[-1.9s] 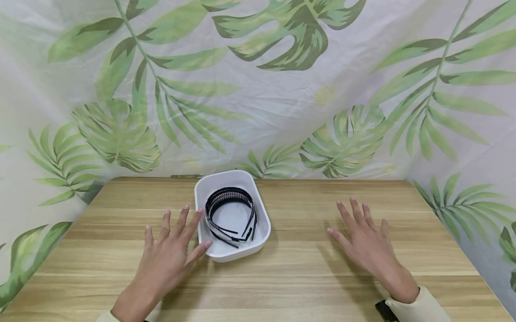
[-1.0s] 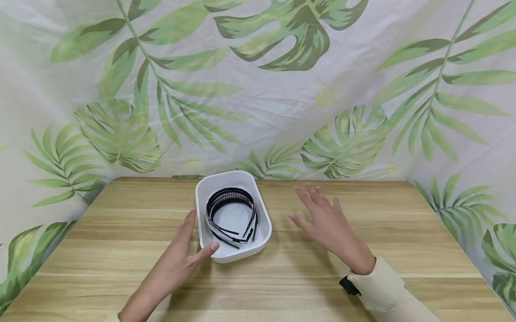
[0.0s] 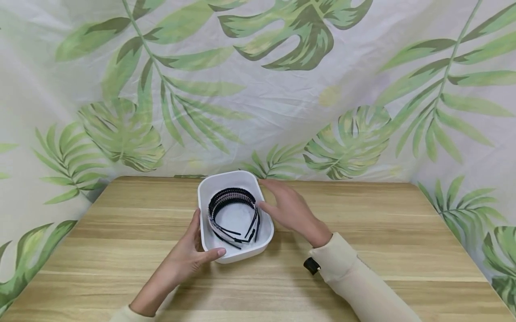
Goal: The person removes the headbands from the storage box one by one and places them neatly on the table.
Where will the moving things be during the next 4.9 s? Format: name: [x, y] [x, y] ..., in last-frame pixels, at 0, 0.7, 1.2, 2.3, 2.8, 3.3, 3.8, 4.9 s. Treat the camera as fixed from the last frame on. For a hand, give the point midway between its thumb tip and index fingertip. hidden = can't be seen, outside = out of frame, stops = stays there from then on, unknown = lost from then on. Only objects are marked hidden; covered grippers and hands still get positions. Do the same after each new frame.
thin black headband: [231, 189] [231, 189] [231, 189] [230, 188] [231, 188] [231, 187] [230, 185] [243, 176]
right hand: [249, 190] [232, 187] [227, 186] [227, 188] [227, 188] [227, 188] [226, 186] [243, 176]

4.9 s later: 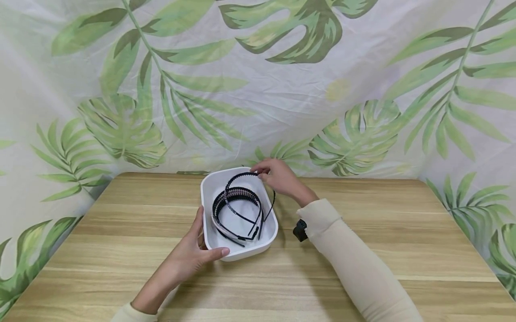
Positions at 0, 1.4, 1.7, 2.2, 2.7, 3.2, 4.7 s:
thin black headband: [246, 174] [287, 165] [292, 167] [297, 172] [300, 176] stops
right hand: [246, 173] [287, 166] [293, 168] [296, 172] [299, 175] stops

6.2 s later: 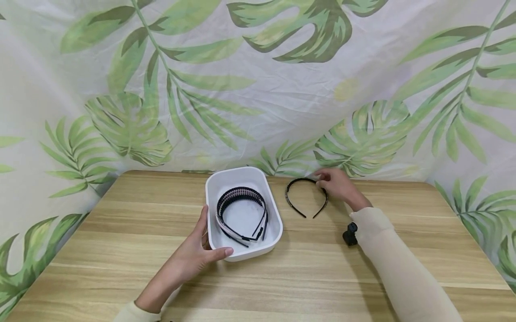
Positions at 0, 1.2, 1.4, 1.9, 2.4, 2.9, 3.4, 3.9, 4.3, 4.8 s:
right hand: [305, 178] [290, 179] [285, 179] [269, 181] [252, 183] [245, 183] [238, 185] [234, 186] stops

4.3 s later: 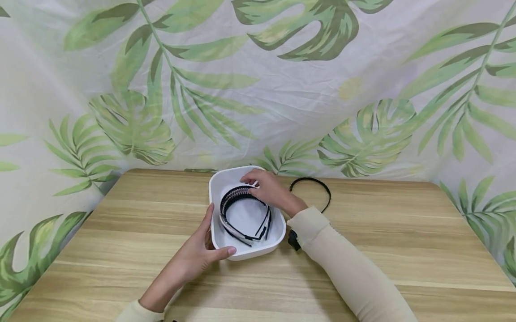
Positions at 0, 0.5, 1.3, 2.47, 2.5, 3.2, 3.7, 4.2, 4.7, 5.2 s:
black toothed headband: [242, 187] [242, 187] [242, 188] [243, 187] [243, 187] [243, 185] [246, 179] [256, 174] [268, 172] [284, 174]
right hand: [236, 185] [235, 186] [236, 187] [236, 186] [236, 186] [237, 185] [242, 180] [253, 174] [264, 172] [280, 175]

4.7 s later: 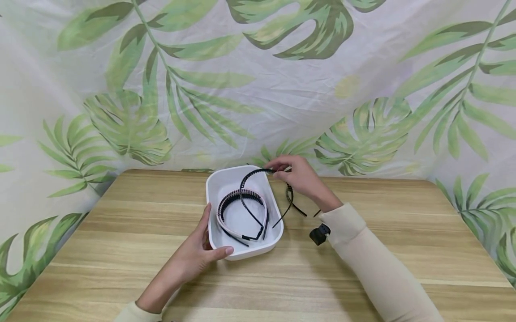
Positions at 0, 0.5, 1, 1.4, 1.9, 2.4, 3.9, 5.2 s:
black toothed headband: [264, 170] [280, 172] [298, 182] [310, 192] [314, 202] [312, 210] [310, 218] [310, 218]
right hand: [261, 171] [277, 173] [294, 183] [306, 192] [310, 203] [308, 211] [306, 217] [305, 217]

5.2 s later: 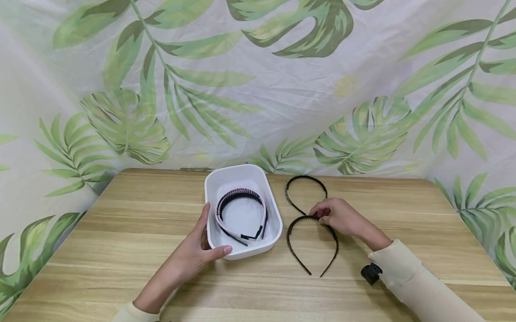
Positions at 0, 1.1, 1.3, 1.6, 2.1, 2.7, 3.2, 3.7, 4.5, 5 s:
right hand: [304, 217] [303, 217] [303, 217] [303, 217] [305, 210] [295, 201] [279, 197] [267, 194] [250, 188] [240, 185]

